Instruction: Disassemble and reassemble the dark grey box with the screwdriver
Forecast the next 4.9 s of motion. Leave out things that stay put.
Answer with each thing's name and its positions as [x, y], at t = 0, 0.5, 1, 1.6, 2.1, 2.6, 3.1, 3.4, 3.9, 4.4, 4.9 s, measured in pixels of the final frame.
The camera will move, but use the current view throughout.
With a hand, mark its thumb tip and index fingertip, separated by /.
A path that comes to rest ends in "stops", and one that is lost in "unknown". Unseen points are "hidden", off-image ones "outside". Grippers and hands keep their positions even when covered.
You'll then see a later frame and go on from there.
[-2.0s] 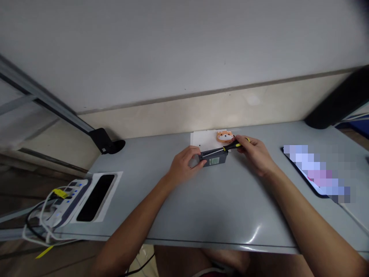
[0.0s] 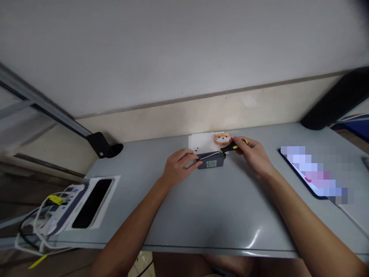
black and yellow screwdriver: [228, 148] [227, 149] [227, 148] [231, 145] [228, 142] [220, 146] [241, 140] [247, 143] [244, 145] [243, 145] [238, 152]
left hand: [201, 160]/[197, 160] [202, 161]/[198, 160] [201, 161]/[197, 162] [200, 161]/[198, 162] [199, 162]/[200, 163] [197, 161]/[198, 163] [200, 160]/[203, 158] [206, 160]/[210, 160] [206, 160]/[210, 160] [207, 162]/[212, 158] [204, 160]/[209, 158]
right hand: [230, 136]/[227, 144] [230, 137]/[225, 144] [231, 137]/[225, 145] [235, 134]/[230, 144] [234, 133]/[228, 140] [221, 141]/[218, 142] [250, 125]/[243, 136] [253, 128]/[251, 137] [248, 131]/[246, 140] [247, 131]/[246, 140] [240, 139]/[238, 147]

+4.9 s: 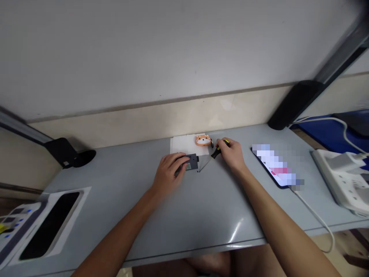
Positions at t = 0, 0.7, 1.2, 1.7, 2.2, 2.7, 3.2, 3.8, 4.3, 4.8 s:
dark grey box: [190, 162] [189, 162] [189, 163] [190, 163] [191, 162] [190, 163] [198, 175] [198, 175] [190, 170] [190, 172]
black and yellow screwdriver: [216, 152] [218, 147] [219, 147] [218, 146] [218, 146] [216, 141] [201, 150] [199, 150] [212, 143] [212, 144]
left hand: [184, 163]/[189, 160] [187, 163]/[191, 160] [186, 163]/[193, 158] [187, 163]/[194, 159] [186, 164]/[194, 161] [183, 165]/[195, 160] [192, 179]/[203, 176] [192, 179]/[203, 176] [185, 164]/[186, 162] [189, 183]/[192, 161]
right hand: [217, 141]/[216, 148] [220, 134]/[220, 142] [221, 132]/[221, 142] [219, 133]/[220, 142] [221, 133]/[221, 142] [221, 130]/[220, 139] [200, 147]/[199, 147] [200, 145]/[200, 147] [215, 134]/[217, 139] [215, 135]/[217, 140]

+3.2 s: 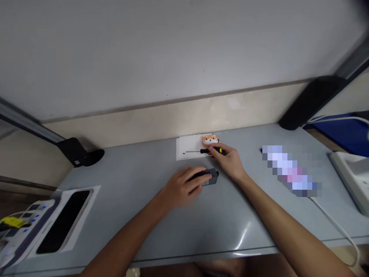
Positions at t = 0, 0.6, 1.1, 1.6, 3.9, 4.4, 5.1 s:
dark grey box: [206, 178] [206, 177] [197, 171] [197, 173] [197, 169] stops
black and yellow screwdriver: [208, 151] [206, 151] [219, 144] [220, 145] [211, 150] stops
left hand: [199, 181]/[211, 178] [199, 181]/[210, 178] [191, 165]/[192, 163] [195, 185]/[198, 161] unknown
right hand: [207, 148]/[206, 148] [207, 146]/[206, 148] [223, 135]/[224, 140] [223, 135]/[224, 141] [218, 140]/[213, 144] [216, 141]/[212, 145] [215, 141]/[211, 147]

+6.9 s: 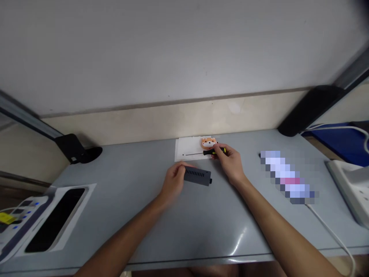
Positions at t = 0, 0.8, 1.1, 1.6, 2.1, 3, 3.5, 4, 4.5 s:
dark grey box: [197, 175] [195, 174] [196, 174] [193, 175] [193, 175] [188, 173] [197, 174] stops
black and yellow screwdriver: [209, 152] [206, 152] [222, 147] [224, 152] [223, 153] [220, 147] [215, 165] [214, 171] [200, 192]
left hand: [183, 167]/[193, 171] [182, 169]/[191, 168] [193, 177]/[204, 172] [194, 175]/[198, 167] [195, 174]/[200, 169] [186, 171]/[191, 161] [197, 176]/[198, 166] [196, 182]/[190, 172] [196, 183]/[189, 174]
right hand: [212, 144]/[210, 148] [208, 147]/[208, 149] [230, 134]/[229, 144] [228, 134]/[228, 147] [226, 134]/[227, 148] [226, 137]/[226, 140] [218, 159]/[223, 160] [215, 164]/[220, 169] [193, 192]/[196, 202]

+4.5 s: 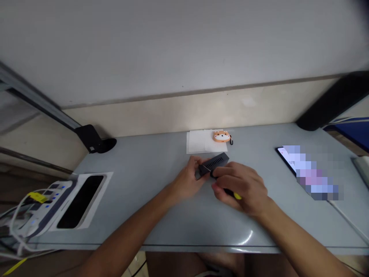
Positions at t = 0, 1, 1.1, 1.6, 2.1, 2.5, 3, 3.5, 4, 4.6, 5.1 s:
black and yellow screwdriver: [221, 181] [217, 138] [218, 139] [241, 132] [243, 155] [229, 162] [214, 174] [236, 152] [238, 144] [237, 138] [232, 139]
left hand: [210, 175]/[202, 165] [210, 174]/[203, 165] [210, 174]/[203, 165] [207, 166]/[200, 163] [196, 156]/[196, 155] [197, 161]/[199, 157] [201, 164]/[202, 160] [210, 175]/[208, 168] [200, 158]/[200, 160] [195, 144]/[196, 144] [200, 165]/[203, 149]
right hand: [214, 180]/[216, 190] [228, 117]/[210, 120] [226, 119]/[214, 125] [260, 112]/[246, 128] [255, 141]/[244, 150] [230, 153]/[228, 159] [216, 166]/[212, 174] [256, 136]/[237, 145] [255, 128]/[241, 137] [250, 126]/[241, 133] [241, 126]/[235, 134]

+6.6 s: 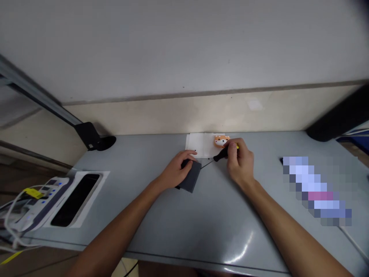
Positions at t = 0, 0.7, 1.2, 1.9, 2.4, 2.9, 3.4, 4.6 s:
dark grey box: [189, 175] [198, 184] [201, 191] [201, 191] [201, 191] [202, 190] [209, 179] [216, 178]
black and yellow screwdriver: [221, 155] [230, 148] [224, 149] [239, 143] [241, 142] [242, 152] [238, 167] [234, 162]
tiny black screw: [209, 159] [209, 159] [200, 162] [191, 146] hidden hidden hidden hidden
left hand: [191, 161]/[197, 155] [198, 166]/[200, 164] [199, 165]/[201, 165] [190, 146]/[192, 147] [191, 151]/[195, 151] [196, 201]/[211, 179] [202, 191]/[211, 173] [201, 190]/[209, 170]
right hand: [230, 142]/[224, 147] [241, 135]/[236, 142] [236, 135]/[228, 144] [256, 129]/[244, 138] [259, 129]/[247, 137] [246, 133]/[247, 145] [232, 149]/[237, 161] [236, 141]/[238, 154]

